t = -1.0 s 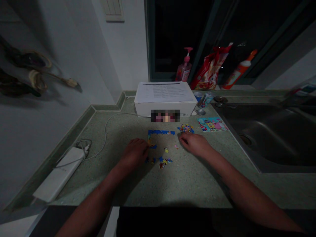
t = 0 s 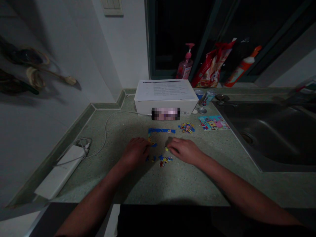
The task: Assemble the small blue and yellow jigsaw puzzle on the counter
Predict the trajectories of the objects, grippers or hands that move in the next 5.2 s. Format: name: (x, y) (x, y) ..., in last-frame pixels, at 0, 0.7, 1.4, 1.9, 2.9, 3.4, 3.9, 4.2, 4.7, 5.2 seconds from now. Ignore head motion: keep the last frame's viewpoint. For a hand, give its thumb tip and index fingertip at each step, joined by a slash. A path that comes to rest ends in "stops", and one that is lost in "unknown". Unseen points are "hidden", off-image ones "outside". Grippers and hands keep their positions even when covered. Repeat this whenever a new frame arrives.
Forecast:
blue jigsaw piece: (161, 157) hidden hidden hidden (157, 155) (159, 153) (163, 146) (177, 132) (174, 134) (174, 133)
left hand: (148, 147)/(152, 148) (151, 153)/(154, 155) (152, 154)/(155, 156) (155, 157)/(158, 157) (156, 154)/(156, 150) (156, 155)/(157, 151) (153, 149)/(156, 147) (151, 149)/(154, 146) stops
right hand: (171, 147)/(169, 150) (164, 158)/(163, 159) (166, 157)/(163, 157) (162, 153)/(160, 153) (160, 157)/(157, 155) (162, 157)/(160, 158) (167, 148)/(164, 149) (180, 135)/(178, 136) (177, 136)/(174, 137) (177, 136)/(173, 137)

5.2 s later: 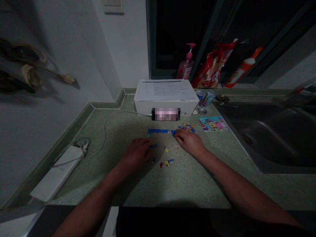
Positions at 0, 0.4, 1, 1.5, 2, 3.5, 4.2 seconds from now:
right hand: (177, 136)/(173, 138) (177, 136)/(173, 134) (177, 136)/(173, 135) (177, 136)/(175, 137) (180, 135)/(178, 136) (180, 138)/(180, 141) (180, 139)/(178, 141)

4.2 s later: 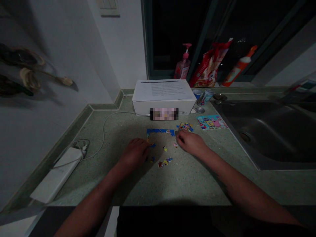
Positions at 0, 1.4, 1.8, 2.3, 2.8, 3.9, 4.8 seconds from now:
blue and yellow jigsaw piece: (153, 159) hidden (154, 155) (156, 153) (156, 153) (175, 135) (174, 138)
left hand: (146, 148)/(152, 148) (153, 161)/(154, 162) (155, 156)/(153, 156) (155, 154)/(153, 153) (154, 154)/(153, 153) (148, 148)/(152, 145) (148, 150)/(153, 146)
right hand: (179, 138)/(177, 140) (171, 142)/(170, 143) (155, 162)/(154, 157) (158, 158)/(154, 154) (159, 157)/(155, 155) (177, 137)/(175, 135) (176, 139)/(174, 138)

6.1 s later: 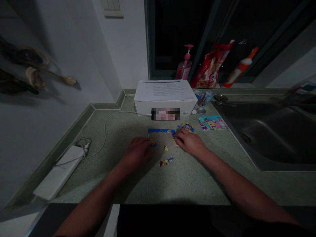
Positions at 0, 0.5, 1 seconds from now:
left hand: (149, 150)/(154, 145) (149, 149)/(154, 145) (143, 154)/(146, 154)

